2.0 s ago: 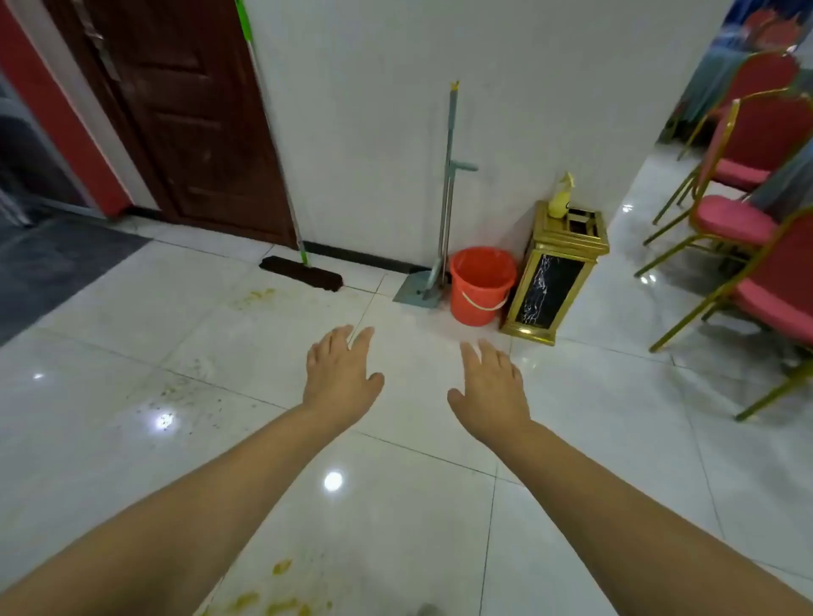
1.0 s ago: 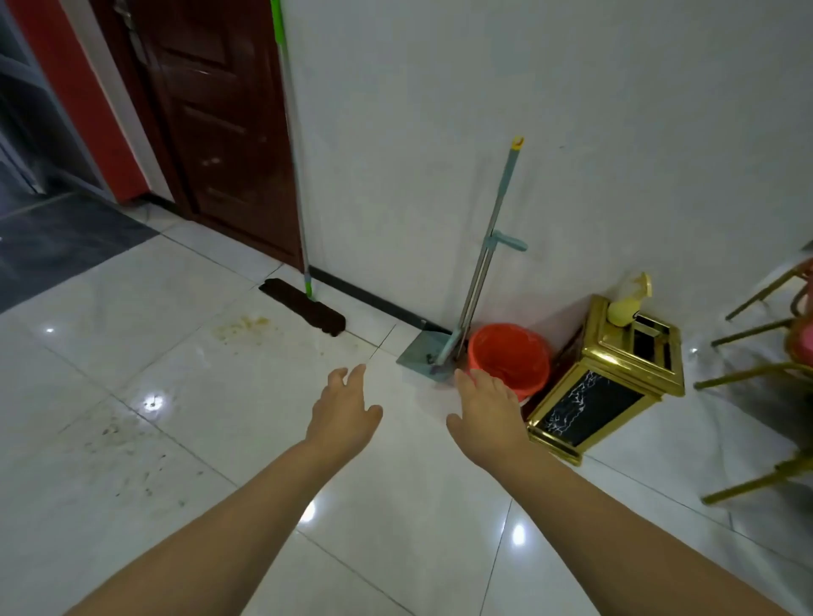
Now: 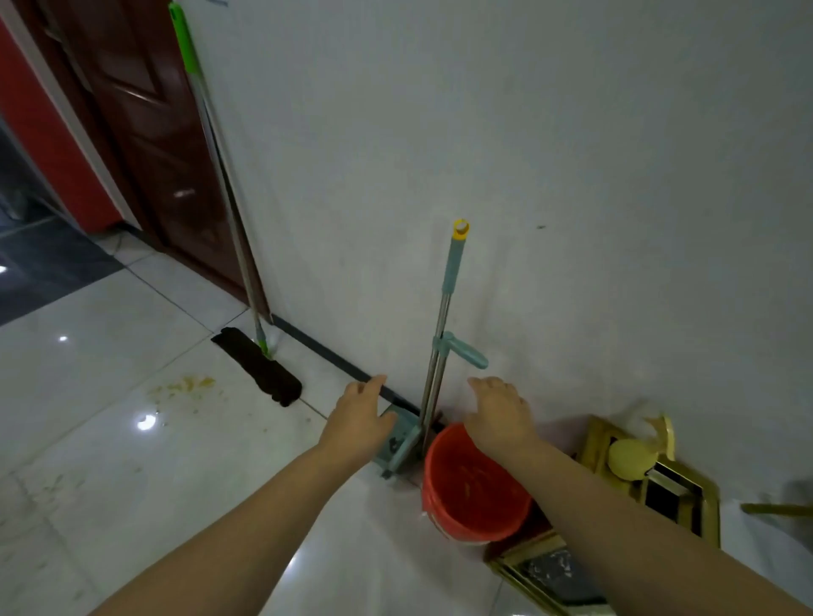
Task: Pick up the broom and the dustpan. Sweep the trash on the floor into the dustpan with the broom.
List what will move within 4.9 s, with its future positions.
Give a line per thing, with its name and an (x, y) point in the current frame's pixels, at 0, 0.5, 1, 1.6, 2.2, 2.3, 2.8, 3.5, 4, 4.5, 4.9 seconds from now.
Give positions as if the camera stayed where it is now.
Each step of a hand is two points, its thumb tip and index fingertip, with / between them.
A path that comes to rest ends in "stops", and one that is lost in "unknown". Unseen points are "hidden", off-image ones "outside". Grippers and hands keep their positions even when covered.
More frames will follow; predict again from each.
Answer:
teal broom with yellow handle tip: (437, 345) (437, 345) (441, 352) (411, 360) (340, 378) (332, 386) (287, 419) (272, 403) (362, 388) (361, 390) (285, 405)
teal long-handled dustpan: (399, 438) (399, 438) (399, 438) (403, 350) (321, 394) (301, 406) (233, 464) (304, 512) (300, 450) (228, 444) (111, 445)
left hand: (392, 405)/(382, 367) (395, 319)/(392, 300) (388, 306)/(387, 292) (391, 351)/(390, 343) (343, 369)/(377, 387) (321, 385)/(365, 396) (281, 418)/(318, 430) (226, 442)/(278, 453) (256, 418)/(282, 454) (185, 408)/(210, 443) (63, 423)/(89, 455)
right hand: (469, 411)/(469, 374) (452, 313)/(464, 294) (450, 266)/(439, 286) (403, 290)/(410, 293) (354, 341)/(358, 346) (358, 344)/(365, 357) (326, 392)/(337, 394) (337, 395)/(346, 397) (382, 368)/(386, 372) (351, 372)/(348, 373) (219, 415)/(218, 408)

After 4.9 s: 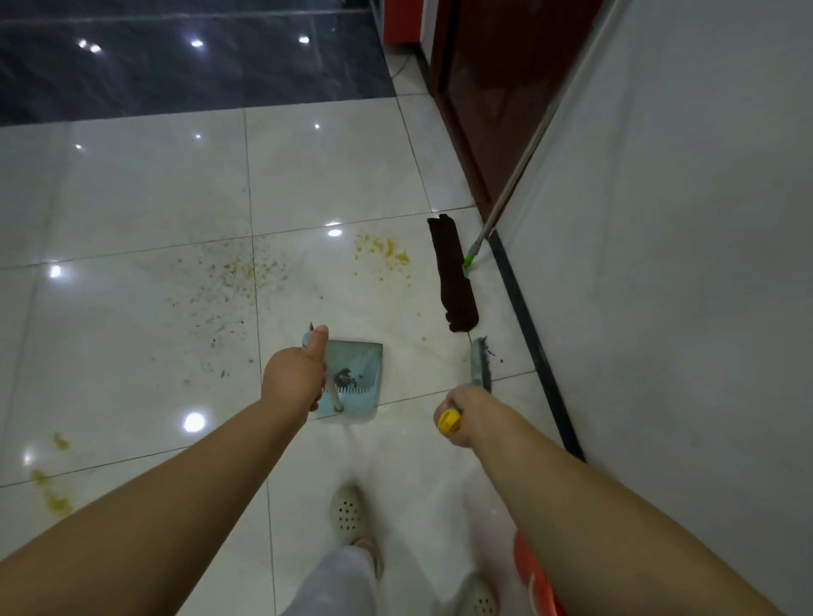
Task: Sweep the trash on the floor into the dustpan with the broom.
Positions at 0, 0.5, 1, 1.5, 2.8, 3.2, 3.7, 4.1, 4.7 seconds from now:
teal broom with yellow handle tip: (478, 377) (337, 325) (364, 301) (376, 250) (204, 231) (203, 185) (226, 153) (173, 153) (176, 187)
teal long-handled dustpan: (346, 377) (261, 321) (263, 305) (281, 291) (154, 269) (111, 240) (130, 197) (113, 199) (82, 263)
left hand: (320, 322)/(325, 372) (232, 280)/(241, 324) (238, 257)/(247, 304) (245, 245)/(268, 289) (95, 230)/(136, 267) (74, 194)/(109, 236) (84, 160)/(122, 200) (79, 149)/(120, 197) (44, 220)/(101, 253)
right hand: (444, 399)/(453, 402) (311, 352)/(312, 349) (363, 323)/(362, 321) (377, 283)/(375, 269) (218, 245)/(214, 241) (218, 199)/(213, 192) (233, 167)/(227, 157) (193, 162)/(180, 160) (181, 191)/(182, 189)

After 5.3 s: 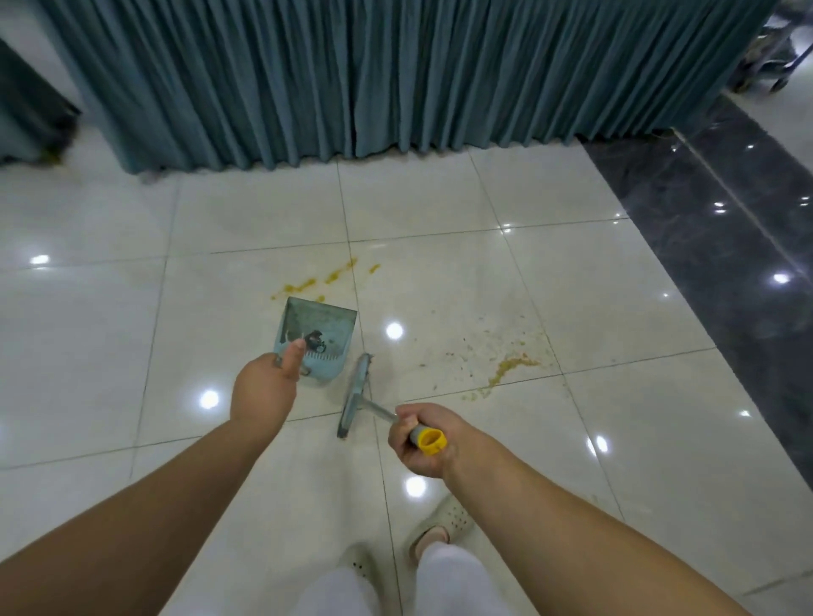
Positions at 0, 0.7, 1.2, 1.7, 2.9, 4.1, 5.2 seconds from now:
teal broom with yellow handle tip: (379, 410) (394, 383) (507, 334) (462, 377) (562, 364) (427, 257) (503, 243)
teal long-handled dustpan: (316, 338) (278, 364) (379, 341) (357, 352) (475, 334) (363, 219) (389, 182)
left hand: (297, 333)/(291, 376) (294, 357)/(298, 404) (372, 334)/(376, 376) (361, 335)/(362, 380) (477, 312)/(472, 352) (370, 212)/(367, 248) (392, 183)/(379, 212)
right hand: (392, 414)/(396, 419) (415, 383)/(415, 386) (526, 338)/(527, 333) (498, 379)/(496, 382) (589, 372)/(591, 377) (450, 264)/(449, 264) (530, 247)/(528, 250)

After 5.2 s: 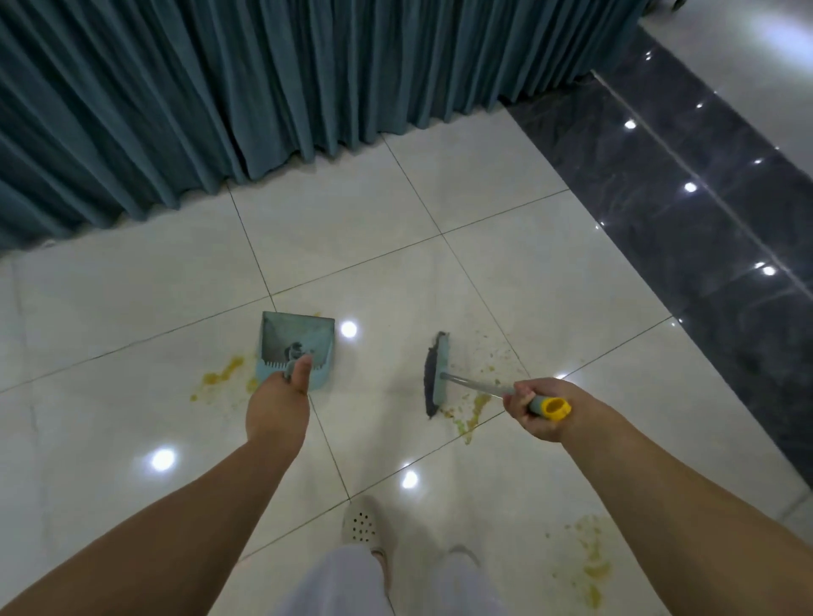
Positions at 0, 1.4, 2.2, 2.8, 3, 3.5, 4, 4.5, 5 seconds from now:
teal broom with yellow handle tip: (476, 385) (545, 319) (498, 419) (586, 444) (634, 439) (786, 458) (743, 450) (639, 379) (689, 436)
teal long-handled dustpan: (296, 348) (434, 269) (393, 341) (442, 365) (493, 364) (632, 339) (626, 301) (597, 265) (608, 275)
left hand: (301, 355)/(293, 397) (425, 265)/(418, 301) (392, 327)/(380, 371) (450, 367)/(429, 400) (496, 370)/(476, 392) (626, 335)/(608, 365) (620, 313)/(593, 338) (593, 273)/(562, 295) (608, 283)/(572, 304)
right hand: (515, 395)/(510, 389) (585, 327)/(584, 325) (541, 436)/(533, 432) (646, 471)/(638, 473) (695, 480)/(688, 482) (811, 484)/outside (746, 472)/(750, 474) (638, 405)/(639, 404) (669, 458)/(666, 458)

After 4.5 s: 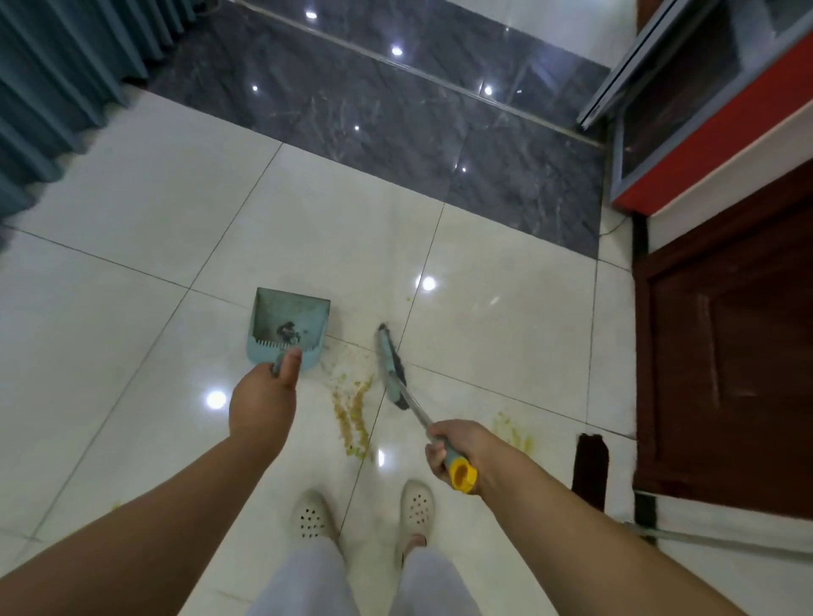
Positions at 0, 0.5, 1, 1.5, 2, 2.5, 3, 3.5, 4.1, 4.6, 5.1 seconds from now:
teal broom with yellow handle tip: (415, 409) (489, 413) (487, 457) (428, 432) (405, 418) (434, 356) (492, 267) (437, 274) (374, 368) (397, 342) (440, 251)
teal long-handled dustpan: (290, 328) (308, 330) (375, 344) (364, 328) (281, 332) (282, 318) (343, 251) (322, 253) (231, 319) (219, 321) (296, 261)
left hand: (289, 347)/(282, 387) (312, 347)/(301, 388) (363, 358)/(349, 395) (348, 352)/(334, 386) (277, 348)/(276, 389) (282, 319)/(282, 364) (335, 256)/(336, 298) (310, 252)/(313, 300) (218, 314)/(228, 361) (209, 315)/(219, 365) (285, 253)/(294, 295)
right hand: (430, 439)/(429, 442) (487, 453)/(485, 453) (490, 495)/(492, 496) (443, 471)/(443, 475) (423, 448)/(423, 451) (442, 383)/(442, 387) (499, 278)/(502, 282) (454, 297)/(453, 299) (408, 398)/(406, 404) (424, 359)/(426, 366) (465, 262)/(472, 266)

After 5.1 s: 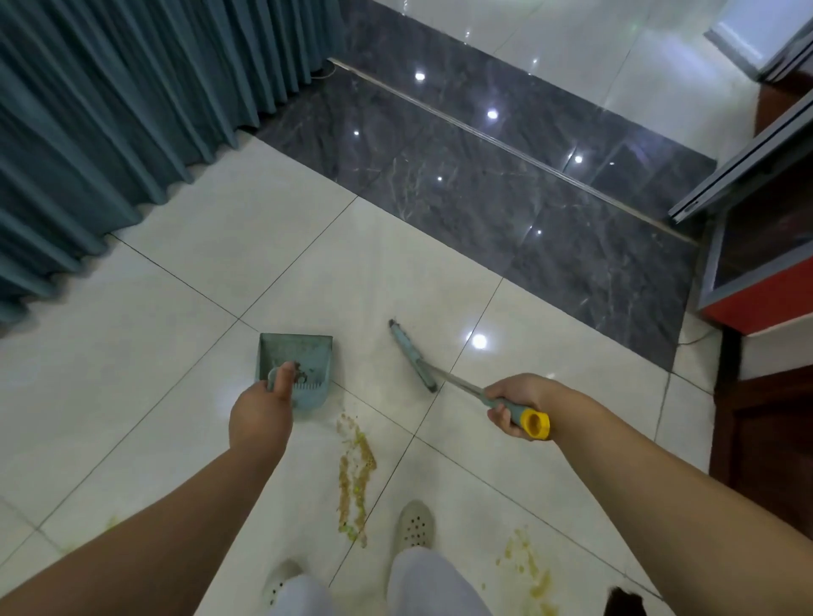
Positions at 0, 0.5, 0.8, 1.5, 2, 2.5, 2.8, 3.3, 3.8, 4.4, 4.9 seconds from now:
teal broom with yellow handle tip: (457, 382) (490, 317) (445, 331) (347, 460) (343, 581) (330, 575) (324, 526) (304, 344) (279, 325) (286, 377) (266, 446)
teal long-handled dustpan: (296, 368) (340, 346) (307, 371) (175, 503) (98, 592) outside outside (100, 514) (120, 478) (84, 517) outside
left hand: (285, 360)/(285, 404) (305, 349)/(321, 391) (261, 377)/(287, 414) (136, 505)/(172, 547) (52, 578)/outside outside outside (56, 527)/(116, 555) (87, 504)/(153, 521) (32, 539)/(117, 547) outside
right hand: (483, 401)/(489, 411) (501, 327)/(505, 328) (452, 355)/(453, 352) (377, 487)/(375, 486) (397, 593)/(400, 598) (376, 600)/(381, 601) (372, 543)/(377, 544) (339, 357)/(339, 357) (301, 328)/(306, 328) (317, 354)/(311, 357) (298, 430)/(309, 427)

